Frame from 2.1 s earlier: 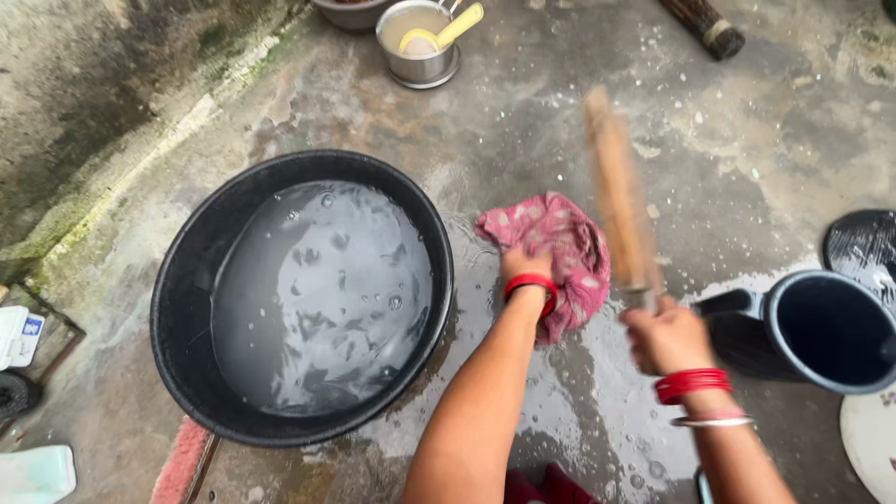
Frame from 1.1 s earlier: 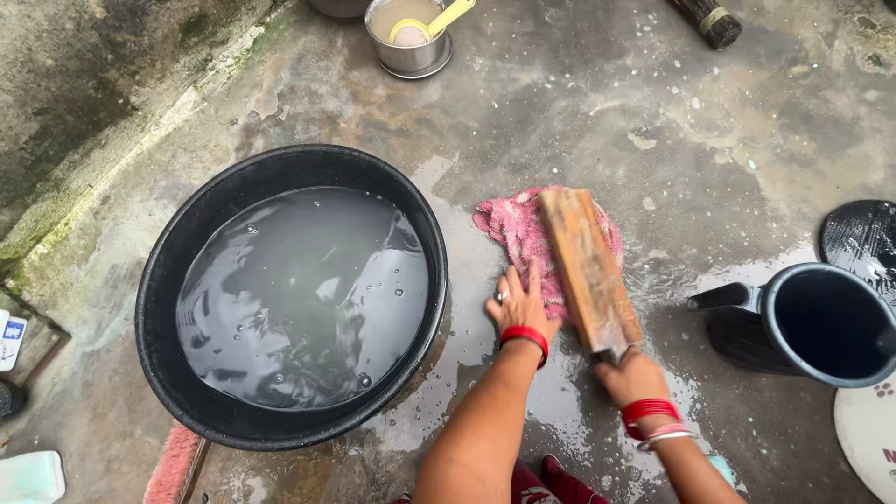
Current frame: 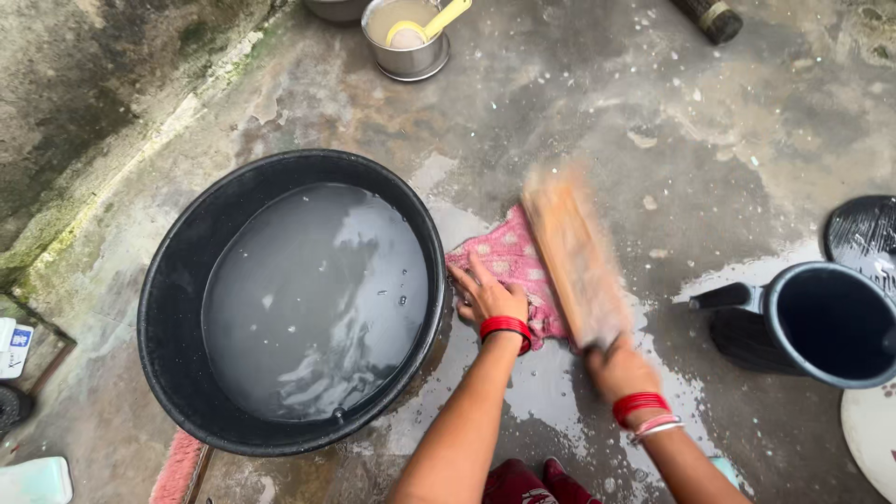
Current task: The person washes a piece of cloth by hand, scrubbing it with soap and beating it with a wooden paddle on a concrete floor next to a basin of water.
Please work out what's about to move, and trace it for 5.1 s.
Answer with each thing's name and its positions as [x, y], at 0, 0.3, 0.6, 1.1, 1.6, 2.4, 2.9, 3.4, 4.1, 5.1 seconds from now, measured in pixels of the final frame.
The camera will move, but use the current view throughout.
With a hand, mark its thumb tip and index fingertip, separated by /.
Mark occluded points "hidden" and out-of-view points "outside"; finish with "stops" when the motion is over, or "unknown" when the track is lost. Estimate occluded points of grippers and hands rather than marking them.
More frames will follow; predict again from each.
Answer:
pink patterned cloth: [512, 269] [556, 265] [546, 231] [544, 256] [544, 256] [539, 264] [541, 351] [525, 358] [556, 354] [532, 242]
wooden washing paddle: [578, 266] [633, 212] [709, 150] [694, 159] [617, 336] [608, 331] [608, 267] stops
left hand: [514, 291]/[476, 259] [555, 251]/[540, 233] [553, 290]/[545, 254] [513, 296]/[502, 278] [482, 329]/[480, 326] [501, 351]/[493, 326] [541, 337]/[533, 294] [538, 307]/[530, 300] [550, 291]/[532, 275] [519, 237]/[530, 244]
right hand: [597, 338]/[625, 328] [633, 310]/[631, 314] [644, 285]/[660, 286] [623, 298]/[636, 300] [608, 419]/[631, 422] [520, 345]/[526, 312] [594, 315]/[620, 283] [543, 321]/[549, 318] [562, 297]/[551, 295] [542, 240]/[546, 246]

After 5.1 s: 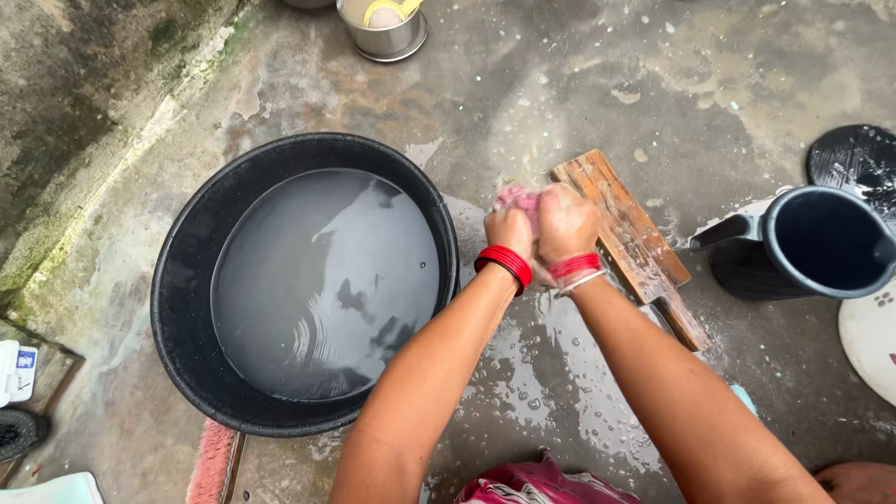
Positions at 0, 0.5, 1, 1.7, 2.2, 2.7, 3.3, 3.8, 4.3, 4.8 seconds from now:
pink patterned cloth: [524, 213] [557, 225] [507, 288] [504, 285] [510, 253] [533, 363] [542, 263] [504, 231] [504, 252] [518, 199]
wooden washing paddle: [630, 241] [630, 241] [630, 241] [630, 241] [630, 241] [630, 241] [621, 219] [554, 229] [538, 251] [585, 137]
left hand: [516, 203]/[527, 210] [534, 233]/[529, 204] [376, 233]/[384, 224] [376, 223]/[385, 217] [516, 256]/[517, 259] [545, 277]/[539, 276] [538, 256]/[534, 224] [523, 299]/[507, 244] [511, 299]/[496, 275] [522, 251]/[508, 211]
right hand: [541, 202]/[545, 208] [596, 214]/[587, 231] [525, 298]/[519, 269] [516, 299]/[524, 267] [529, 253]/[528, 257] [541, 277]/[544, 272] [632, 300]/[675, 279] [575, 292]/[634, 246] [563, 330]/[602, 285] [587, 258]/[647, 212]

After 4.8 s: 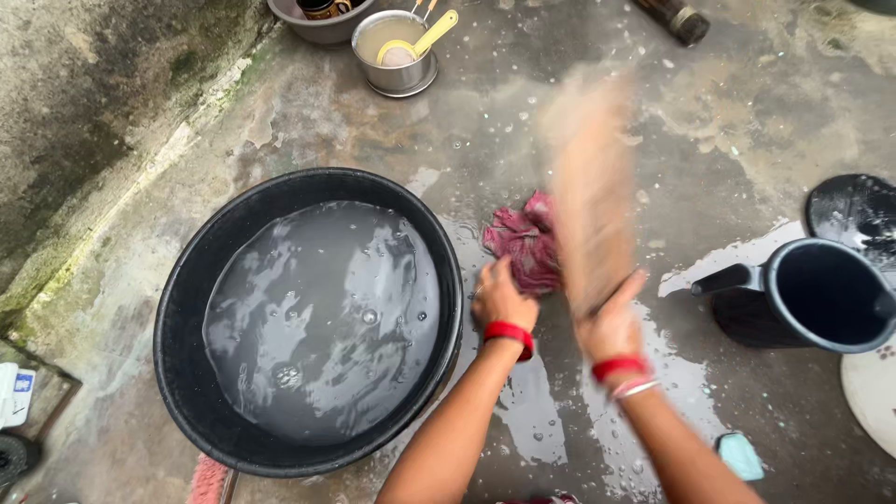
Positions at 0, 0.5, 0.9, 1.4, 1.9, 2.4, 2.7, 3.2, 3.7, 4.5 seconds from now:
pink patterned cloth: [525, 245] [522, 265] [543, 229] [540, 236] [538, 258] [532, 249] [515, 249] [537, 227] [540, 246] [540, 246]
wooden washing paddle: [594, 203] [583, 238] [671, 126] [628, 129] [580, 185] [575, 199] [573, 255] [659, 156] [717, 138] [569, 244]
left hand: [528, 298]/[515, 258] [531, 306]/[483, 272] [542, 262]/[540, 235] [520, 292]/[503, 262] [517, 291]/[490, 269] [514, 289]/[484, 272] [531, 285]/[484, 263] [535, 285]/[524, 248] [516, 271]/[479, 246] [525, 314]/[514, 287]
right hand: [592, 308]/[650, 267] [592, 336]/[652, 291] [639, 257]/[678, 220] [606, 269]/[638, 239] [592, 295]/[613, 275] [591, 310]/[620, 277] [591, 328]/[651, 292] [611, 281]/[669, 243] [615, 272]/[688, 239] [592, 311]/[626, 285]

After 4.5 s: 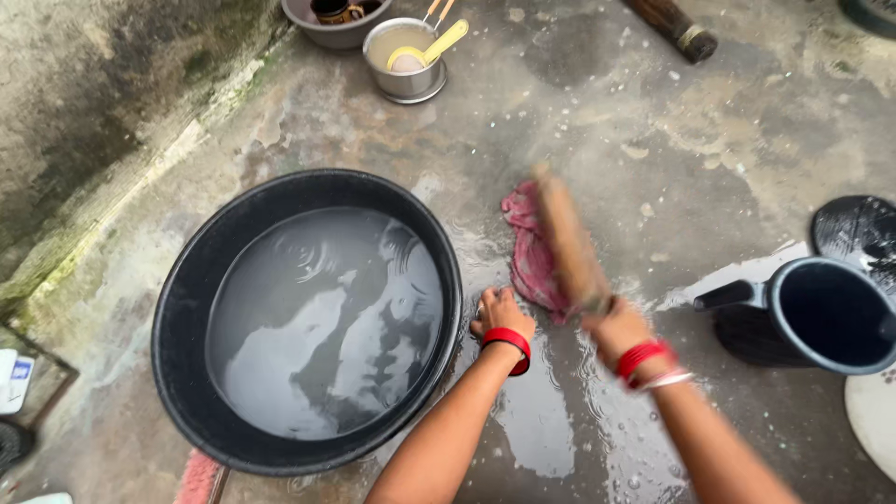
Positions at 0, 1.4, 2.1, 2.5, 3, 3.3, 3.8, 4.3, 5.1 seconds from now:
pink patterned cloth: [532, 252] [532, 252] [550, 232] [551, 276] [557, 290] [571, 289] [556, 308] [550, 290] [545, 296]
wooden washing paddle: [570, 248] [692, 161] [780, 134] [694, 147] [634, 171] [808, 127] [745, 185] [740, 164] [666, 293]
left hand: [524, 317]/[514, 289] [502, 299]/[486, 277] [560, 296]/[565, 269] [511, 296]/[496, 268] [545, 227]/[535, 218] [549, 290]/[545, 290] [519, 293]/[489, 257] [518, 312]/[483, 298] [400, 271]/[389, 258]
right hand: [591, 316]/[626, 291] [618, 293]/[689, 251] [684, 247]/[777, 199] [642, 268]/[683, 236] [646, 286]/[662, 257] [717, 229]/[806, 161] [655, 323]/[717, 279] [645, 311]/[704, 265] [537, 308]/[551, 283]

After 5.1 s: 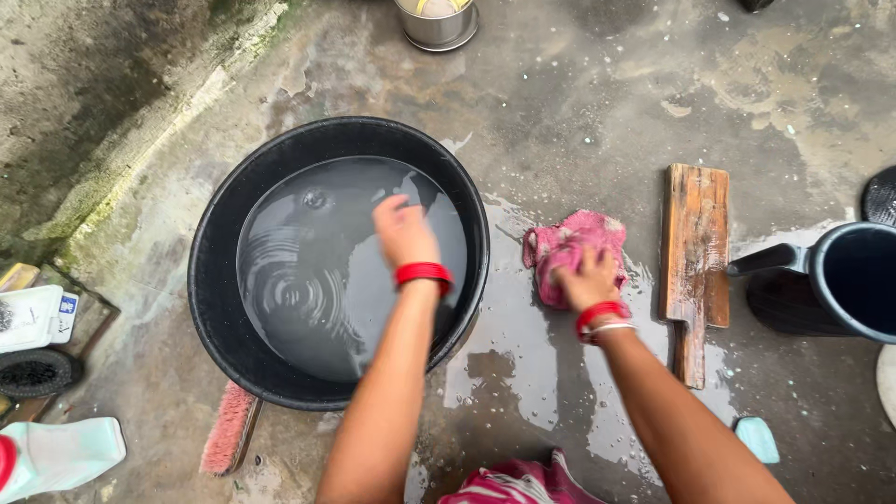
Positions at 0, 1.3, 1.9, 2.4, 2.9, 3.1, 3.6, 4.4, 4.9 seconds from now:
pink patterned cloth: [571, 252] [539, 242] [566, 280] [556, 274] [587, 247] [604, 221] [550, 259] [556, 249] [569, 264]
left hand: [423, 223]/[413, 210] [544, 256]/[535, 233] [566, 266]/[563, 247] [531, 256]/[571, 245] [580, 214]/[578, 220] [589, 216]/[589, 195] [421, 218]/[433, 215] [492, 206]/[514, 205] [586, 354]/[568, 300]
right hand: [561, 266]/[577, 242] [557, 257]/[564, 246] [558, 279]/[568, 258] [546, 304]/[565, 268] [604, 201]/[600, 209] [636, 187]/[627, 188] [558, 258]/[552, 260] [520, 287]/[531, 249] [563, 238]/[602, 200]

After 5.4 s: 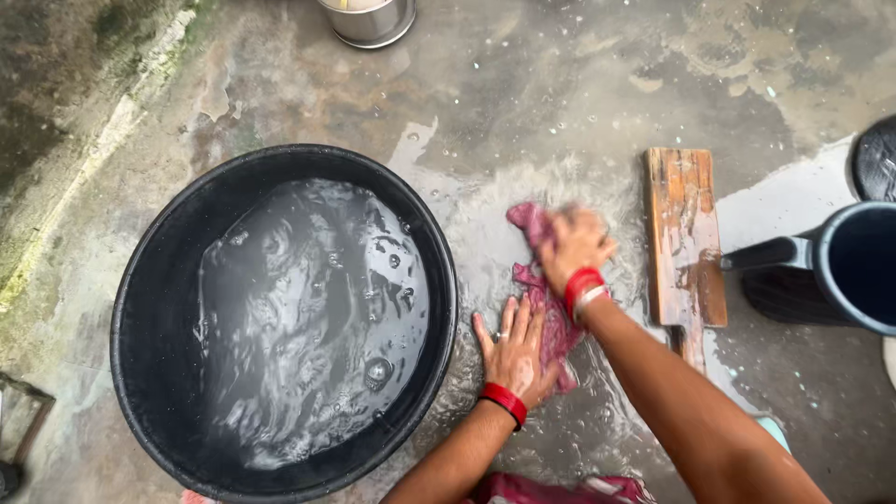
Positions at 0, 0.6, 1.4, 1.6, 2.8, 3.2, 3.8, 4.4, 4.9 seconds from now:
pink patterned cloth: [546, 291] [539, 303] [576, 269] [546, 293] [532, 289] [519, 298] [529, 278] [537, 323] [533, 299]
left hand: [555, 365]/[536, 313] [519, 286]/[530, 263] [542, 277]/[543, 229] [493, 325]/[503, 275] [446, 267]/[483, 259] [333, 268]/[342, 256] [530, 300]/[513, 283] [543, 319]/[536, 318] [515, 275]/[534, 267]
right hand: [537, 259]/[545, 243] [541, 323]/[553, 285] [608, 213]/[589, 210] [615, 249]/[611, 222] [502, 265]/[486, 269] [500, 334]/[501, 296] [531, 285]/[548, 266] [548, 305]/[552, 308] [514, 347]/[533, 308]

